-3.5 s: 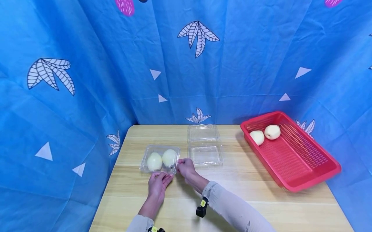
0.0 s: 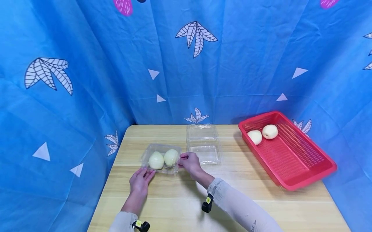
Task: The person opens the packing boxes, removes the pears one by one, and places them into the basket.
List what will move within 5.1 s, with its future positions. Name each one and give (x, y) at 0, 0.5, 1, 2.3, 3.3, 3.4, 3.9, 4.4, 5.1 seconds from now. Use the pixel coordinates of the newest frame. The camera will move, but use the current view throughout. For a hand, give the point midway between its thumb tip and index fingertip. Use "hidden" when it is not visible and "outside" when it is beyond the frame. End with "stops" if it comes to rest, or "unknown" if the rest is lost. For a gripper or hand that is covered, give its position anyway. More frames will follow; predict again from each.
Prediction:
clear plastic clamshell box: (162, 159) (162, 158) (162, 157) (163, 149) stops
right hand: (176, 161) (176, 155) (176, 148) (178, 135) (178, 139) (179, 139) (178, 141) (178, 142) (174, 146)

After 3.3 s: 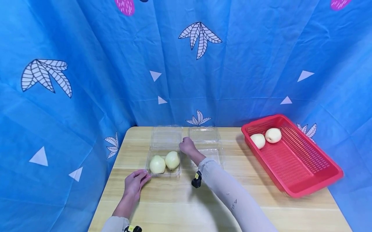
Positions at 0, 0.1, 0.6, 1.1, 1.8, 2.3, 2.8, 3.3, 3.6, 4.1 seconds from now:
left hand: (143, 172) (143, 172) (143, 172) (142, 172) (142, 171) (143, 167) (144, 161) stops
right hand: (180, 142) (180, 142) (180, 144) (179, 145) (176, 149) (175, 151) (173, 155) (170, 160) (169, 162) (168, 164)

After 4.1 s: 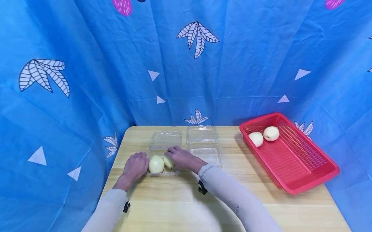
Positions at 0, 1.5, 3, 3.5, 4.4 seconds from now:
pale yellow pear: (170, 160) (170, 158) (201, 152) (219, 144) (249, 139)
right hand: (167, 163) (166, 160) (197, 153) (216, 146) (247, 141)

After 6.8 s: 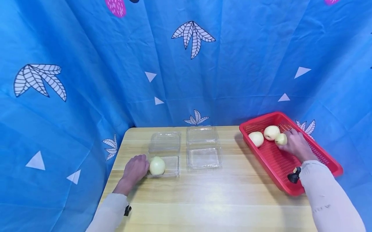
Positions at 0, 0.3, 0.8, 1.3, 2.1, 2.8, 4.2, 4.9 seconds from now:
right hand: (280, 140) (281, 141) (282, 144) (284, 143) (286, 140) (281, 134) (251, 128) (234, 133)

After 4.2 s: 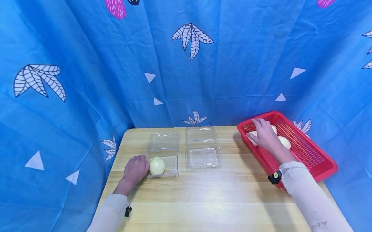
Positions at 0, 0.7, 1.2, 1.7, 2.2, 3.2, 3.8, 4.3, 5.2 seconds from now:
right hand: (249, 127) (233, 133) (220, 139) (208, 142) (193, 147) (173, 155) (164, 158) (159, 162) (152, 163)

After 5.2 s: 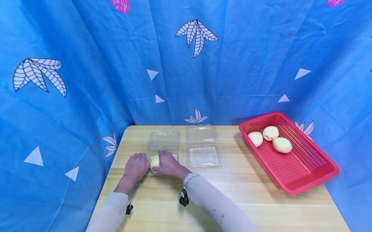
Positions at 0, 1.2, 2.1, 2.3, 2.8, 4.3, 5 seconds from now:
pale yellow pear: (157, 163) (158, 162) (161, 161) (160, 161) (166, 157) (220, 141) (240, 138)
right hand: (153, 161) (153, 162) (155, 161) (154, 161) (160, 157) (213, 141) (235, 138)

